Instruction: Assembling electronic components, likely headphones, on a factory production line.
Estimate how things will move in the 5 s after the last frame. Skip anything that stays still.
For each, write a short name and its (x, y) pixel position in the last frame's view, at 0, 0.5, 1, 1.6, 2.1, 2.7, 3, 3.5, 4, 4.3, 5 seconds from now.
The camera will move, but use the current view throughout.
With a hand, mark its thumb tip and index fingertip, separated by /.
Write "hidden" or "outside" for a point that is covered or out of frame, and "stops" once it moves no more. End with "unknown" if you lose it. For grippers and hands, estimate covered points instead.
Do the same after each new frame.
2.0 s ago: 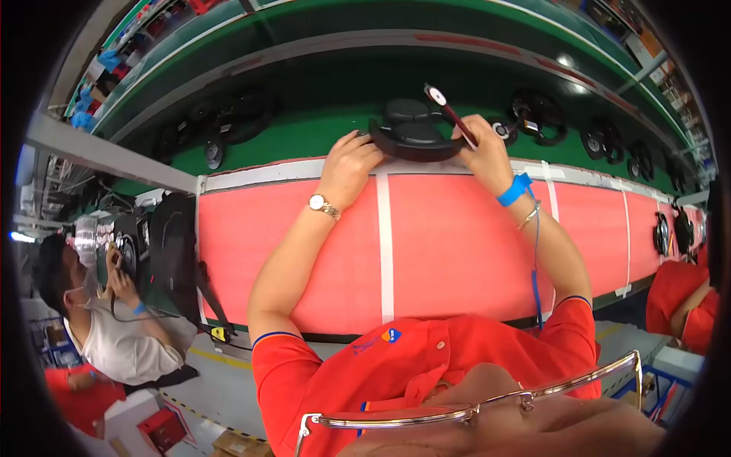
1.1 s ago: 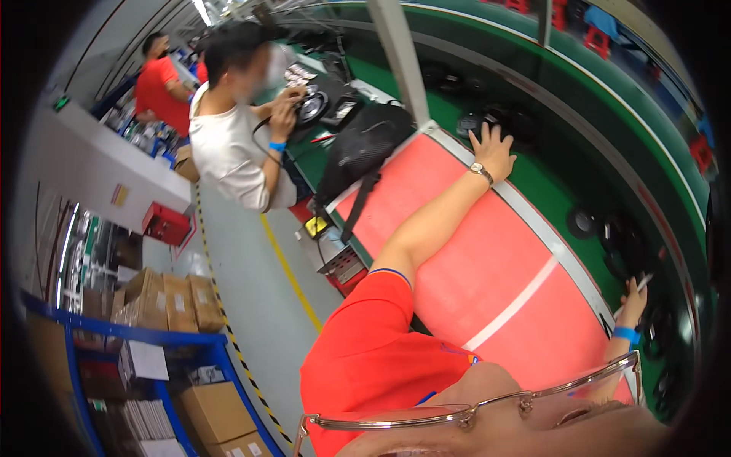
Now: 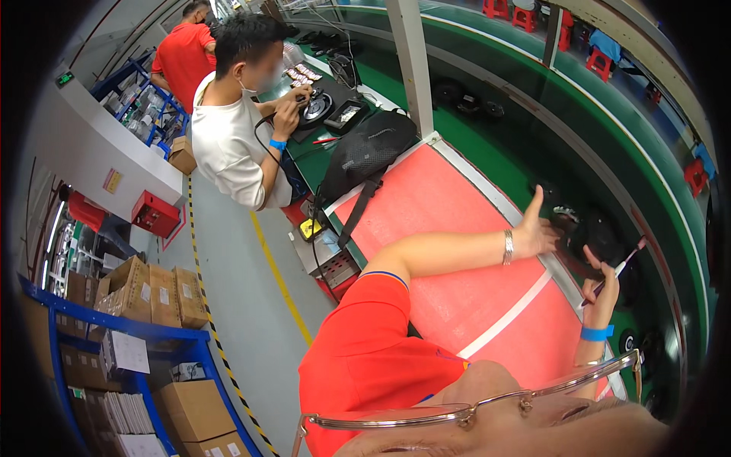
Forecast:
maroon and white toothbrush: (619, 268) (590, 367) (562, 358) (549, 355) (547, 348) (555, 359) (548, 352) (548, 354) (537, 385) (571, 378) (547, 387)
black headphones with open earcup: (585, 234) (581, 326) (576, 342) (574, 347) (575, 346) (574, 346) (575, 346) (574, 347) (569, 351) (575, 357) (577, 358)
left hand: (538, 183)/(564, 222) (560, 295)/(567, 290) (497, 380)/(524, 392) (496, 380)/(522, 392) (499, 380)/(523, 391) (498, 379)/(525, 390) (499, 378)/(525, 390) (499, 377)/(525, 389) (494, 382)/(523, 389) (495, 383)/(515, 391) (500, 382)/(518, 388)
right hand: (607, 264)/(590, 255) (573, 372)/(563, 370) (559, 383)/(568, 365) (545, 389)/(557, 362) (547, 382)/(558, 355) (552, 391)/(564, 364) (545, 387)/(557, 359) (544, 386)/(556, 362) (529, 399)/(540, 392) (562, 399)/(578, 382) (539, 418)/(553, 393)

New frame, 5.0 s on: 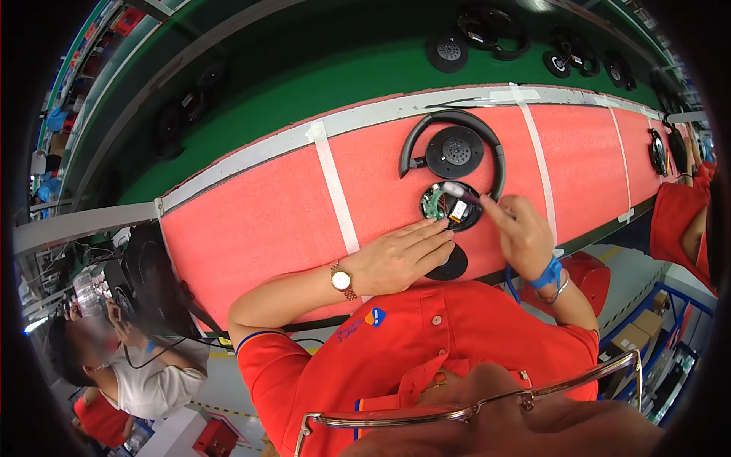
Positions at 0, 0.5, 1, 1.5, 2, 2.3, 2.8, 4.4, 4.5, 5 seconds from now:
maroon and white toothbrush: (474, 199) (480, 187) (497, 79) (425, 55) (469, 36) (459, 29) (379, 78) (423, 88) (449, 96) (476, 118)
black headphones with open earcup: (455, 170) (452, 168) (452, 153) (376, 76) (448, 29) stops
black headphones with open earcup: (179, 119) (179, 119) (179, 119) (179, 119) (179, 119) (179, 119) (192, 116) (337, 194) (379, 210) (424, 226)
left hand: (428, 260)/(449, 243) (425, 257)/(447, 242) (425, 246)/(447, 230) (310, 115)/(320, 103) (301, 110)/(300, 84) (238, 117)/(216, 105) (243, 112)/(231, 108) (284, 92)/(330, 95) (313, 100)/(357, 112) (320, 125)/(360, 107)
right hand: (506, 224)/(486, 200) (501, 208)/(490, 188) (493, 120)/(478, 107) (438, 76)/(426, 64) (447, 30)/(447, 32) (444, 45)/(440, 34) (378, 106)/(377, 101) (429, 118)/(405, 138) (456, 129)/(440, 148) (472, 140)/(466, 156)

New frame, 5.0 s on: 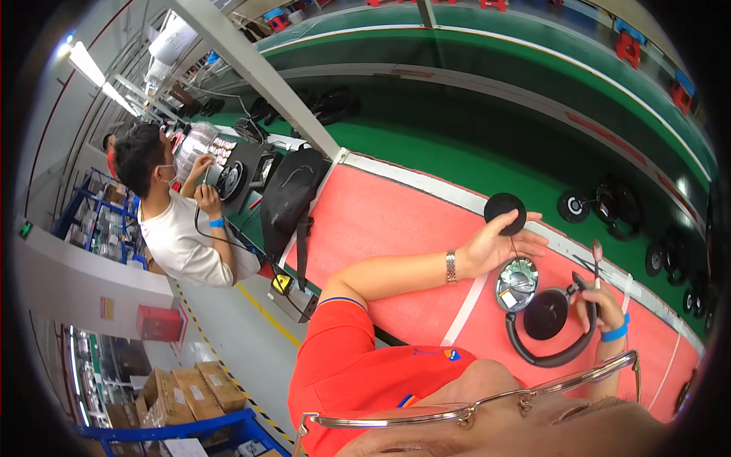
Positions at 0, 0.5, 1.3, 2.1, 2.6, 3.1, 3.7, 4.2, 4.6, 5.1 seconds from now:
maroon and white toothbrush: (596, 278) (583, 243) (519, 319) (532, 313) (584, 295) (582, 250) (570, 206) (592, 205) (625, 200) (594, 275)
black headphones with open earcup: (545, 311) (566, 281) (553, 288) (553, 289) (553, 291) (551, 288) (551, 194) (553, 183) (601, 184) (601, 184)
left hand: (515, 212)/(540, 220) (512, 326)/(547, 312) (498, 357)/(528, 349) (499, 357)/(528, 350) (499, 360)/(527, 351) (490, 358)/(521, 351) (484, 194)/(504, 189) (463, 189)/(491, 173) (486, 205)/(492, 174) (480, 192)/(480, 162)
right hand: (586, 291)/(573, 300) (584, 255)/(588, 241) (539, 343)/(534, 316) (547, 344)/(543, 318) (583, 312)/(591, 289) (585, 274)/(590, 261) (574, 238)/(579, 220) (574, 202)/(575, 204) (625, 195)/(608, 186) (650, 219)/(637, 228)

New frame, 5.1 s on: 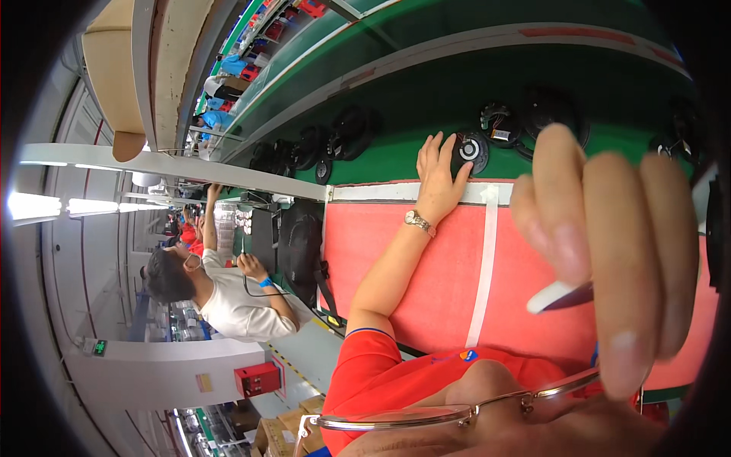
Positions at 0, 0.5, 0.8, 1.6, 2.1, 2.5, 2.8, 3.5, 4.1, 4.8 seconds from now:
maroon and white toothbrush: (565, 297) (502, 310) (506, 302) (542, 312) (594, 364) (589, 393) (598, 380) (623, 182) (603, 169) (574, 173)
black headphones with open earcup: (349, 133) (349, 133) (349, 133) (349, 133) (349, 133) (349, 133) (349, 133) (396, 120) (402, 119) (473, 141)
left hand: (470, 169)/(456, 138) (469, 167)/(453, 141) (472, 169)/(455, 143) (474, 170)/(455, 145) (480, 169)/(461, 143) (479, 166)/(459, 140) (477, 167)/(456, 142) (381, 160)/(353, 139) (389, 152)/(390, 132) (441, 159)/(446, 150)
right hand: (662, 163)/(642, 187) (680, 137)/(671, 152) (698, 187)/(690, 199) (695, 269)/(695, 272) (584, 445)/(577, 422) outside/(562, 438) (582, 437)/(583, 417) (565, 141)/(578, 215) (543, 136)/(558, 206) (554, 153)/(537, 162)

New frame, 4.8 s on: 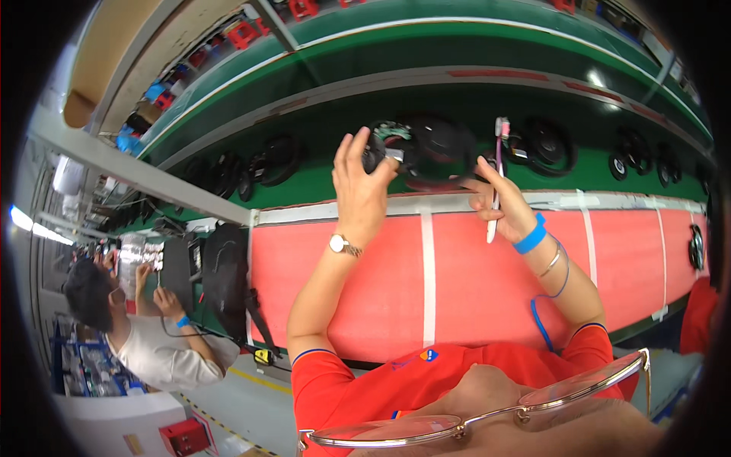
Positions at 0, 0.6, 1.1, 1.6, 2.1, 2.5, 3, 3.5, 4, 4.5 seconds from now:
maroon and white toothbrush: (498, 177) (551, 229) (513, 271) (529, 270) (506, 278) (501, 286) (500, 286) (548, 239) (565, 210) (505, 186)
black headphones with open earcup: (425, 152) (518, 247) (513, 244) (512, 244) (513, 243) (513, 243) (514, 243) (515, 244) (523, 230) (481, 179)
left hand: (384, 174)/(392, 164) (465, 330)/(497, 311) (471, 327)/(505, 315) stops
right hand: (482, 163)/(467, 172) (541, 238)/(545, 227) (534, 291)/(524, 276) (541, 289)/(536, 265) (531, 303)/(516, 275) (530, 308)/(514, 281) (528, 308)/(510, 281) (551, 258)/(555, 232) (547, 237)/(548, 227) (506, 201)/(507, 187)

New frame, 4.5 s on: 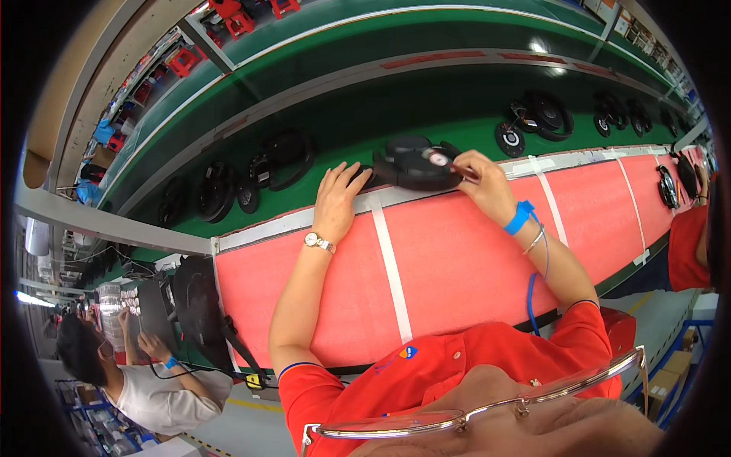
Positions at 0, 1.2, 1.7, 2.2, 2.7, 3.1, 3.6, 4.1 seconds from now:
maroon and white toothbrush: (453, 167) (480, 141) (478, 154) (472, 185) (488, 182) (460, 254) (454, 268) (454, 266)
black headphones with open earcup: (417, 163) (453, 107) stops
black headphones with open earcup: (281, 160) (281, 160) (298, 155) (409, 165) (453, 229) stops
left hand: (343, 192)/(365, 170) (261, 189)/(258, 166) (285, 178)/(285, 170) (365, 201)/(373, 187) (441, 309)/(450, 283) (455, 321)/(460, 302) (460, 319)/(464, 306) (460, 317)/(465, 304)
right hand: (458, 181)/(456, 167) (466, 151)/(461, 132) (462, 162)/(455, 151) (458, 176)/(448, 183) (484, 202)/(477, 184) (494, 265)/(474, 247) (489, 281)/(467, 259) (492, 278)/(469, 257)

